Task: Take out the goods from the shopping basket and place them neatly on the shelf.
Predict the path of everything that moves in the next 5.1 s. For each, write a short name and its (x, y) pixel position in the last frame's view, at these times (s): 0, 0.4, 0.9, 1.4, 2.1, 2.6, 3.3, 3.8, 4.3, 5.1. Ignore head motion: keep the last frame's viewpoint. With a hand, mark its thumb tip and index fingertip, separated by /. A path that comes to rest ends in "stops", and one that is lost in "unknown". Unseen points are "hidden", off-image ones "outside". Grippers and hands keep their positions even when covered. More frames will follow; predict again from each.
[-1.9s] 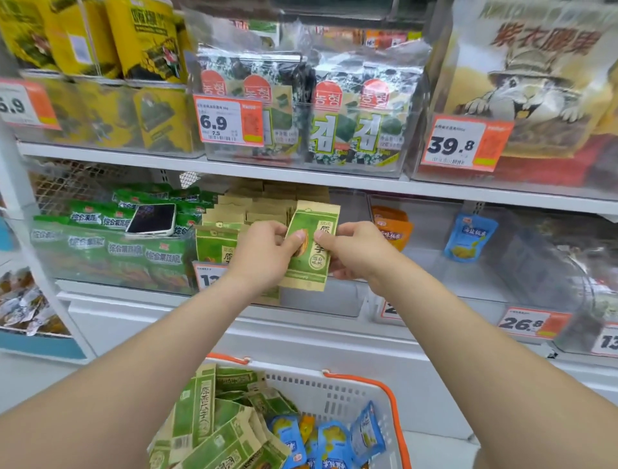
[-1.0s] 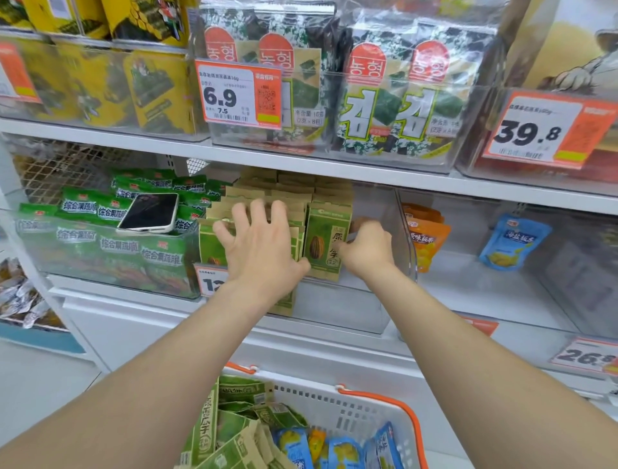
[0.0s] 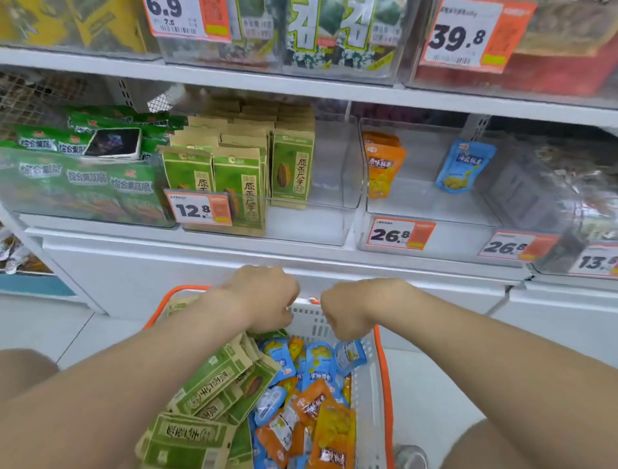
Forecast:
blue chestnut pouch: (350, 356) (350, 356) (343, 356) (334, 344) (320, 324) (347, 263) (387, 216) (475, 178) (465, 182) (468, 172)
left hand: (292, 308)/(290, 299) (295, 360)/(291, 355) (299, 344)/(298, 343) (279, 330)/(286, 326) (321, 331)/(315, 305) (350, 271)/(349, 251) (395, 227)/(386, 206) (449, 212)/(445, 201) (462, 207)/(433, 225) (468, 206)/(434, 227)
right hand: (344, 322)/(352, 324) (354, 364)/(346, 353) (358, 376)/(340, 354) (336, 340)/(323, 340) (326, 298)/(314, 282) (358, 261)/(350, 236) (394, 221)/(414, 191) (486, 191)/(519, 143) (467, 189)/(475, 163) (455, 202)/(455, 189)

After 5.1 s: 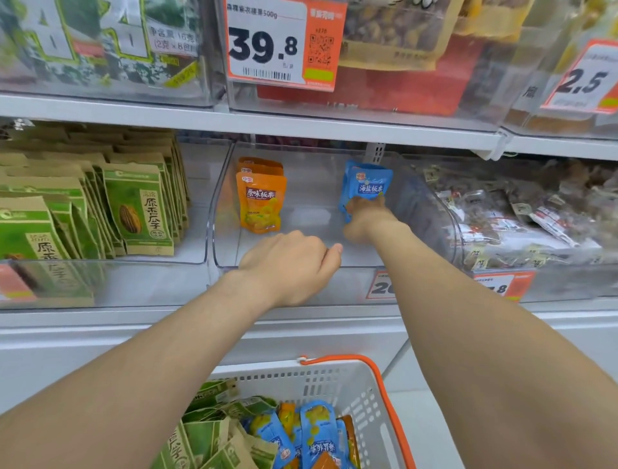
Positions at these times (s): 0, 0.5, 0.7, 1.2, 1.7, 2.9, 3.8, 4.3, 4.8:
orange chestnut pouch: outside outside outside outside outside (285, 433) (307, 298) (303, 199) (266, 211)
left hand: (342, 242)/(307, 271) (326, 253)/(317, 260) (304, 299)/(300, 296) (256, 449)/(248, 448) outside (270, 453)/(264, 419) (269, 272)/(272, 243) (262, 258)/(250, 241) (261, 256)/(255, 269)
right hand: (352, 228)/(354, 212) (355, 226)/(355, 228) (355, 218)/(356, 219) (313, 405)/(322, 414) outside (304, 419)/(291, 400) (292, 278)/(294, 266) (303, 179)/(306, 184) (261, 213)/(277, 210)

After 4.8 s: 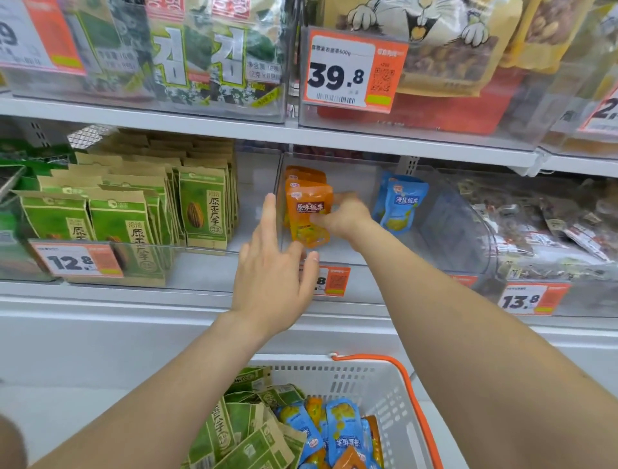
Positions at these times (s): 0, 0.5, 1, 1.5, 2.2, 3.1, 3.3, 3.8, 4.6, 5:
blue chestnut pouch: (301, 428) (301, 428) (301, 428) (301, 428) (301, 428) (313, 401) (313, 358) (367, 223) (409, 214) (415, 211)
left hand: (312, 251)/(303, 264) (312, 251)/(302, 266) (303, 263)/(298, 244) (301, 371)/(298, 369) (267, 416)/(261, 421) (292, 422)/(303, 369) (316, 380)/(319, 358) (333, 241)/(320, 228) (386, 266)/(361, 276) (386, 268)/(365, 277)
right hand: (306, 216)/(319, 213) (296, 219)/(312, 221) (329, 224)/(331, 227) (356, 387)/(368, 390) (323, 456)/(317, 439) (320, 386)/(313, 379) (313, 333)/(299, 317) (374, 220)/(380, 209) (428, 220)/(431, 183) (406, 227)/(428, 193)

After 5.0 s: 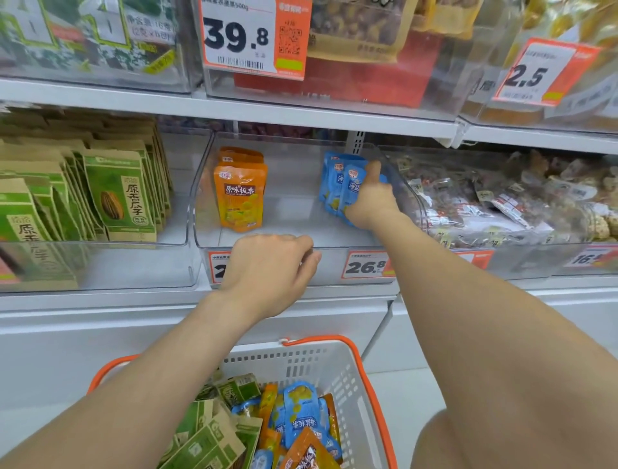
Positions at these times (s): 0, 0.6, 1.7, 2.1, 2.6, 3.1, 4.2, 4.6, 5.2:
blue chestnut pouch: (357, 190) (345, 196) (344, 196) (346, 194) (355, 193) stops
orange chestnut pouch: (309, 453) (309, 453) (309, 453) (309, 453) (309, 453) (309, 453) (292, 446) (267, 368) (234, 209)
left hand: (320, 248)/(299, 260) (316, 249)/(303, 258) (315, 247)/(303, 257) (313, 247)/(301, 257) (263, 273)/(274, 257) (224, 441)/(223, 442) (223, 464)/(235, 450) (232, 365)/(237, 373) (232, 199)/(218, 213)
right hand: (349, 207)/(369, 171) (353, 193)/(361, 175) (356, 204)/(356, 160) (364, 197)/(360, 150) (316, 201)/(325, 205) (293, 430)/(292, 432) (302, 447)/(282, 433) (267, 346)/(252, 331) (237, 184)/(237, 194)

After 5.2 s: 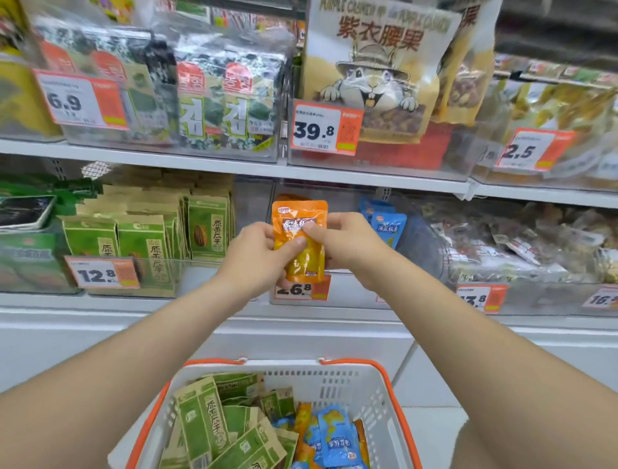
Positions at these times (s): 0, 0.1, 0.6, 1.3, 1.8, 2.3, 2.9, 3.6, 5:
blue chestnut pouch: (337, 436) (337, 436) (337, 436) (337, 436) (337, 436) (337, 436) (337, 436) (347, 434) (322, 340)
left hand: (303, 233)/(291, 243) (290, 224)/(282, 237) (284, 256)/(274, 271) (284, 255)/(273, 272) (278, 259)/(275, 245) (308, 365)/(312, 360) (319, 457)/(337, 437) outside/(351, 445) (316, 331)/(313, 319)
right hand: (306, 224)/(303, 231) (309, 217)/(307, 216) (303, 237)/(308, 235) (284, 248)/(306, 241) (317, 241)/(319, 247) (333, 368)/(342, 372) (367, 418)/(364, 414) (357, 392)/(361, 396) (319, 348)/(322, 328)

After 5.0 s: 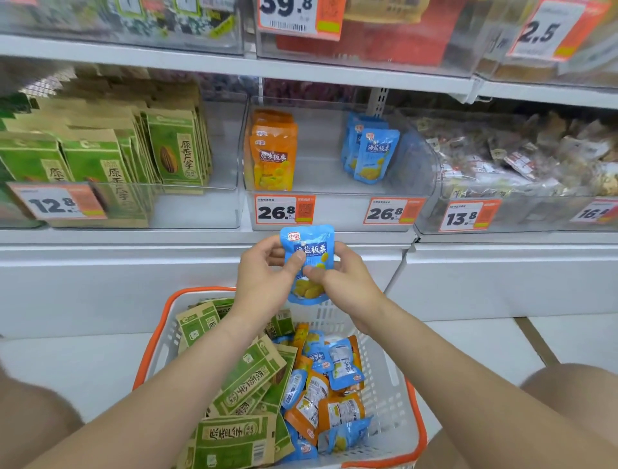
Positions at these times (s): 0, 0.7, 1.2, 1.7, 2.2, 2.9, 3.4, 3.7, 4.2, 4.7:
blue chestnut pouch: (308, 263) (357, 156) (378, 160) (381, 155) (383, 149) (384, 166) stops
blue chestnut pouch: (320, 356) (320, 356) (320, 356) (320, 356) (320, 356) (320, 356) (320, 356) (320, 356) (319, 350) (345, 326)
left hand: (301, 253)/(298, 241) (346, 172)/(343, 142) (365, 161)/(363, 150) (371, 156)/(357, 139) (369, 151)/(369, 145) (321, 343)/(315, 345) (323, 443)/(341, 448) (322, 431)/(333, 429) (325, 431)/(324, 440) (319, 334)/(315, 336)
right hand: (305, 269)/(308, 250) (371, 163)/(364, 133) (426, 150)/(410, 132) (413, 155)/(418, 137) (395, 156)/(407, 137) (350, 350)/(357, 333) (333, 352)/(342, 347) (331, 349)/(335, 339) (340, 346)/(339, 329) (368, 289)/(377, 292)

